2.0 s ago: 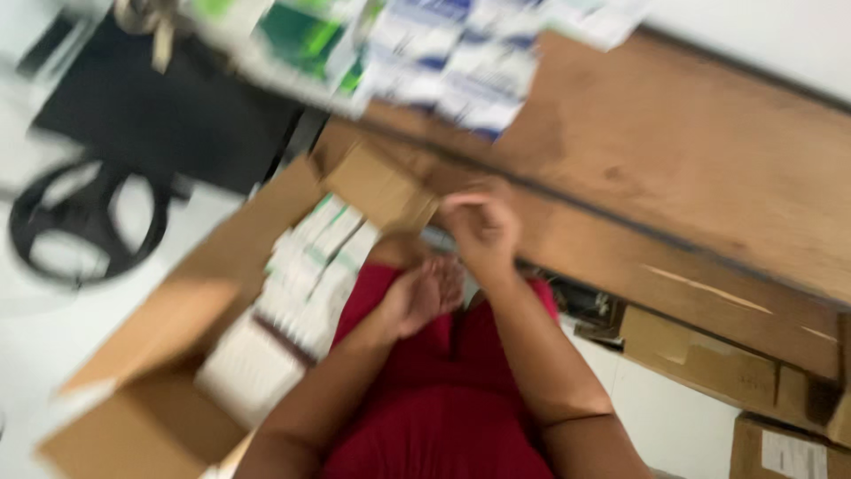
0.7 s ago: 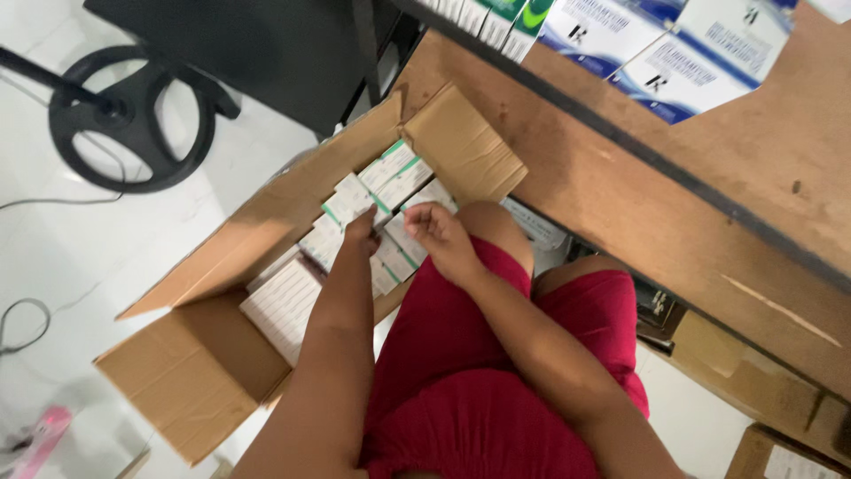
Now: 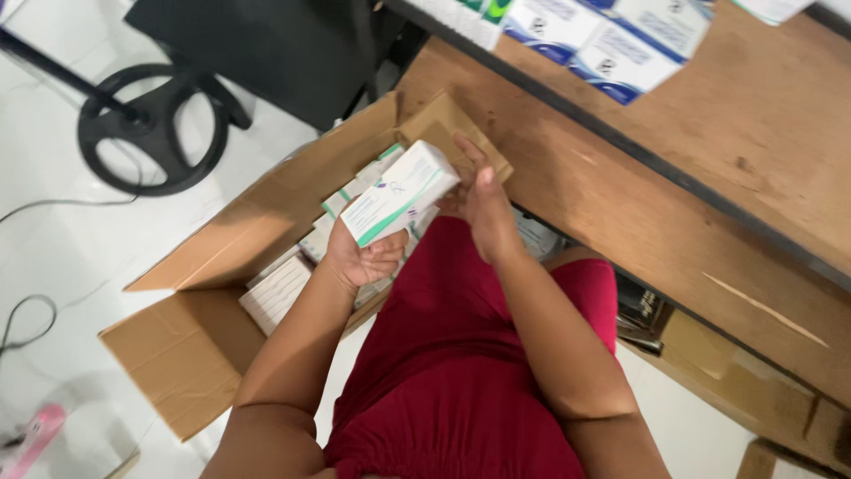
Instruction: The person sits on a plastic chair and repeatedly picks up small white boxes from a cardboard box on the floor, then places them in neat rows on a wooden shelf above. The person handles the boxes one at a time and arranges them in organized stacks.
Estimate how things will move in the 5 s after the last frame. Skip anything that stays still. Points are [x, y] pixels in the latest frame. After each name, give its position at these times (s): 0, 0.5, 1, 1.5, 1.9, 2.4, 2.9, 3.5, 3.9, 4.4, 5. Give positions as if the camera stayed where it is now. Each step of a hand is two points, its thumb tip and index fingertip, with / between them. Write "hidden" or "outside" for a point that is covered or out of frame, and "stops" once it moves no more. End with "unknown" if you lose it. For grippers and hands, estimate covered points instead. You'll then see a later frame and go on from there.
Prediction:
white medicine box with green stripe: [399, 193] [840, 125] outside outside [807, 2] stops
white medicine box with green stripe: [419, 177] [419, 177] [419, 177] [419, 177] [419, 177] [419, 177] [424, 185] [420, 181] [452, 171] [590, 181] outside
left hand: [372, 193]/[406, 212] [452, 187]/[484, 194] [454, 198]/[465, 196] [485, 201]/[495, 196] [459, 193]/[464, 188] [375, 205]/[374, 204] [421, 200]/[395, 199] [411, 186]/[402, 189] [442, 211]/[432, 187] [544, 254]/[533, 210] [545, 239]/[536, 200]
right hand: [475, 174]/[458, 147] [823, 160]/outside [846, 14]/outside [802, 10]/outside outside [455, 173]/[462, 151] [485, 161]/[467, 163] [492, 155]/[468, 157] [444, 207]/[476, 169] [607, 221]/[599, 170] [834, 173]/outside

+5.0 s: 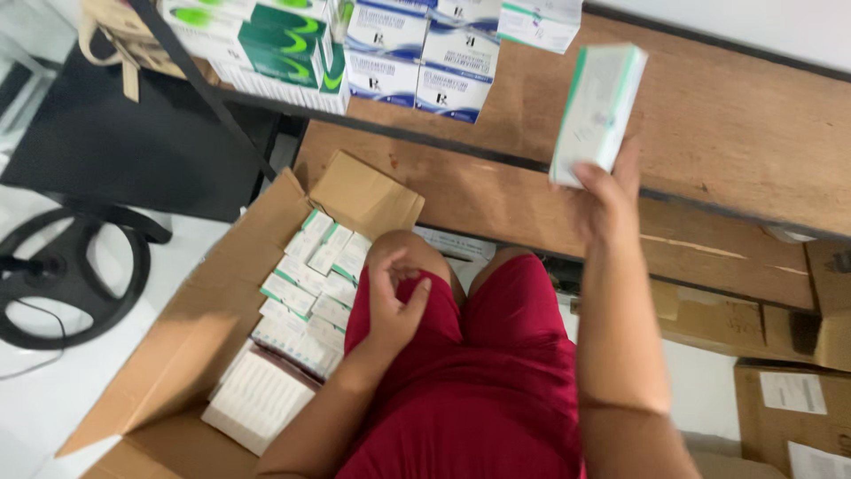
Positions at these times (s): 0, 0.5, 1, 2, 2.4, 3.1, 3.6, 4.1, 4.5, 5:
white medicine box with green stripe: [597, 114] outside outside hidden hidden hidden hidden hidden hidden outside
white medicine box with green stripe: hidden hidden hidden hidden [359, 298] [329, 277] [350, 252] [378, 244] [415, 237] [554, 57]
left hand: [426, 283]/[402, 252] [438, 280]/[413, 251] [433, 280]/[410, 251] [281, 304]/[266, 307] [348, 294]/[321, 281] [340, 291]/[303, 273] [342, 297]/[295, 245] [323, 261]/[332, 239] [352, 263]/[346, 225] [358, 268]/[350, 245]
right hand: [592, 165]/[598, 117] [589, 21]/outside [574, 4]/outside [341, 247]/[345, 222] [358, 229]/[355, 221] [345, 248]/[337, 225] [373, 248]/[377, 202] [429, 231]/[404, 221] [447, 249]/[456, 201] [569, 74]/[601, 40]

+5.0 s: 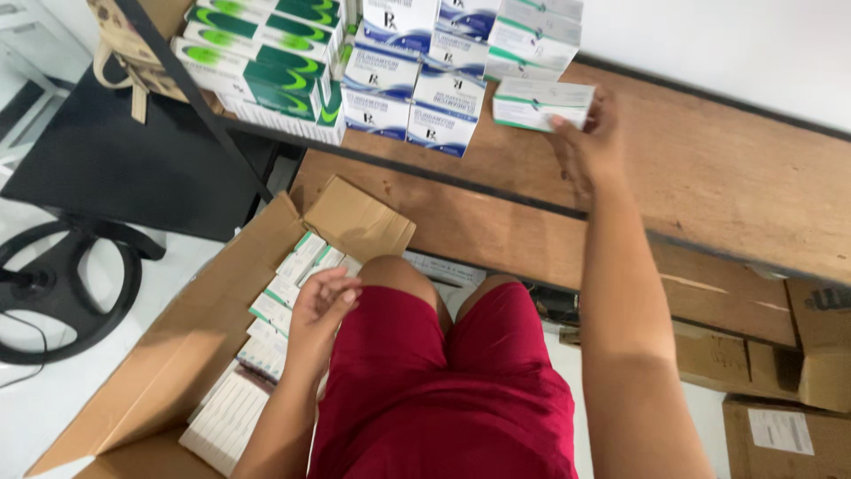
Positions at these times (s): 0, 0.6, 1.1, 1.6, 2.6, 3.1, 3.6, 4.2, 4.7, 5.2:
white medicine box with green stripe: [543, 105] [514, 93] [521, 94] stops
white medicine box with green stripe: hidden hidden hidden hidden [346, 340] [345, 338] [316, 333] [336, 286] [478, 235] [552, 68]
left hand: [351, 297]/[344, 273] [343, 294]/[337, 275] [332, 299]/[327, 284] [308, 297]/[301, 285] [346, 333]/[335, 342] [360, 337]/[338, 346] [301, 341]/[312, 336] [308, 289]/[346, 286] [370, 273]/[408, 286] [382, 298]/[404, 298]
right hand: [556, 120]/[585, 91] [521, 110]/[555, 82] [531, 111]/[566, 55] [545, 105]/[595, 64] [343, 263]/[335, 265] [336, 261]/[331, 268] [348, 254]/[343, 262] [376, 264]/[368, 253] [503, 239]/[515, 194] [561, 83]/[594, 55]

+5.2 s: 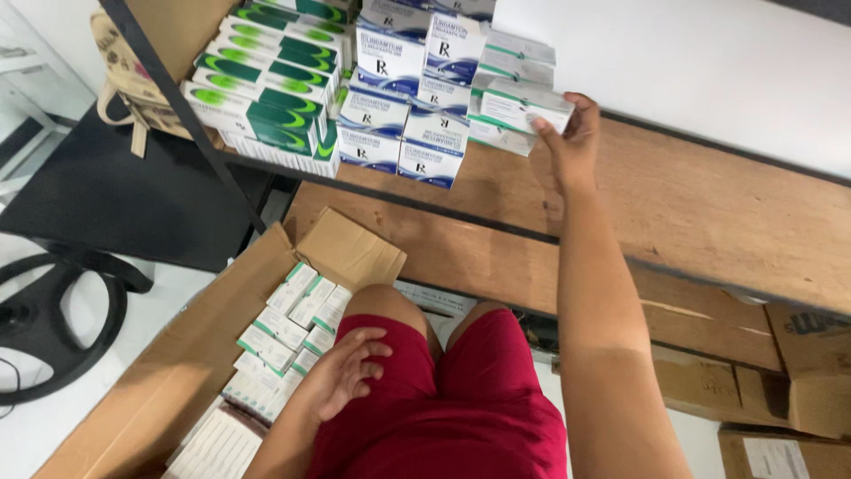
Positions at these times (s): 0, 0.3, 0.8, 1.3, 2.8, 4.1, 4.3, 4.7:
white medicine box with green stripe: [525, 108] [515, 100] [515, 97] [505, 108] stops
white medicine box with green stripe: hidden hidden hidden hidden [281, 346] [387, 295] [377, 299] [507, 196]
left hand: [360, 333]/[383, 333] [357, 330]/[378, 331] [356, 327]/[376, 327] [308, 317]/[327, 314] [299, 347]/[284, 362] [380, 324]/[360, 277] [379, 307]/[358, 272] [405, 311]/[399, 277]
right hand: [536, 121]/[566, 96] [522, 117]/[554, 83] [535, 121]/[551, 83] [580, 129]/[605, 109] [325, 291]/[329, 276] [385, 341]/[412, 287] [397, 342]/[415, 292] [515, 233]/[549, 199]

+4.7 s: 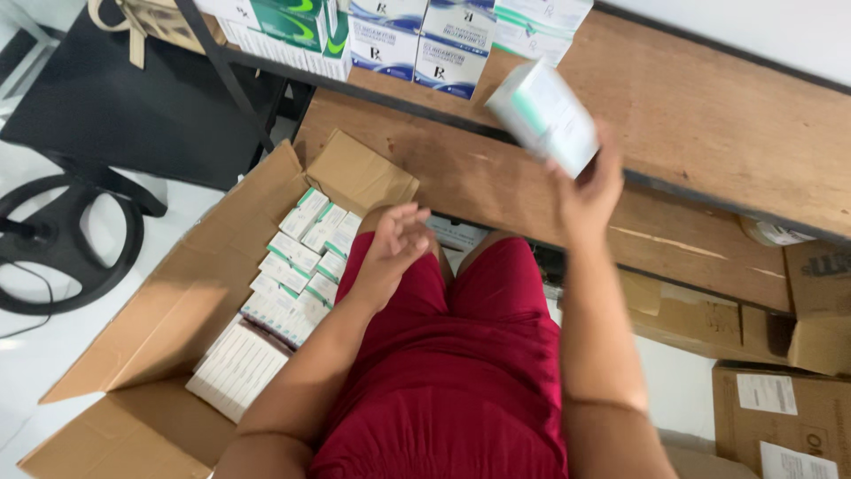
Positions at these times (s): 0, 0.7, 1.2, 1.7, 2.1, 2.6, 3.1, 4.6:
white medicine box with green stripe: [543, 117] [533, 51] [531, 70] stops
white medicine box with green stripe: [295, 255] [295, 255] [295, 255] [295, 255] [295, 255] [300, 254] [294, 261] [570, 28]
left hand: [423, 242]/[416, 207] [391, 249]/[391, 232] [333, 231]/[325, 219] [282, 285]/[272, 287] [315, 280]/[310, 284] [321, 262]/[313, 275] [294, 269]/[300, 270] [393, 249]/[396, 226]
right hand: [546, 162]/[589, 123] [547, 74]/[581, 27] [500, 124]/[543, 104] [347, 241]/[340, 229] [338, 240]/[334, 236] [338, 237]/[334, 234] [341, 238]/[337, 233] [576, 62]/[608, 21]

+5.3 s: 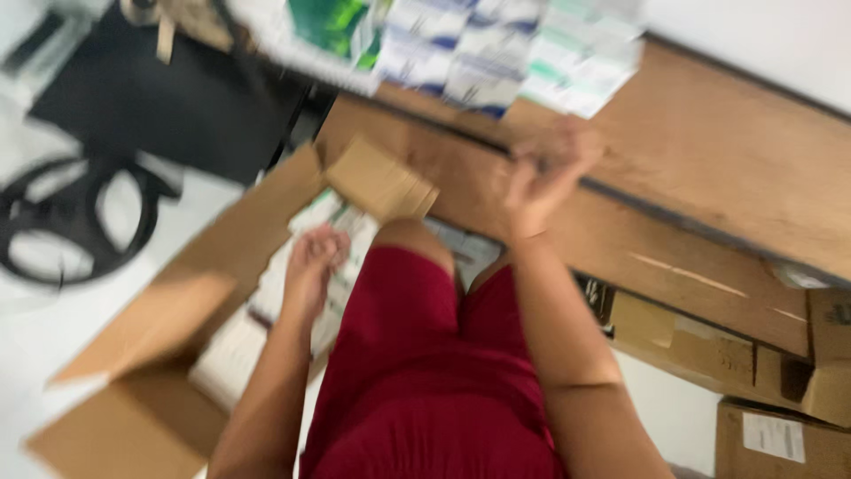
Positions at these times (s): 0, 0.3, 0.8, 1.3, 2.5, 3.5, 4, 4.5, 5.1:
white medicine box with green stripe: [333, 270] [333, 270] [333, 270] [346, 251] [273, 269] [606, 117] [560, 111] [557, 108] [524, 125]
left hand: [334, 247]/[330, 233] [304, 269]/[298, 266] [371, 261]/[359, 262] [378, 249]/[351, 251] [314, 232]/[340, 234] [379, 233]/[376, 208] [351, 235]/[347, 223] [343, 234]/[338, 223] [297, 255]/[296, 256]
right hand: [531, 146]/[571, 127] [353, 240]/[349, 234] [358, 219]/[356, 223] [354, 215]/[354, 223] [327, 334]/[342, 262] [592, 156]/[641, 127] [567, 141]/[597, 100] [566, 131]/[610, 97] [364, 239]/[358, 228]

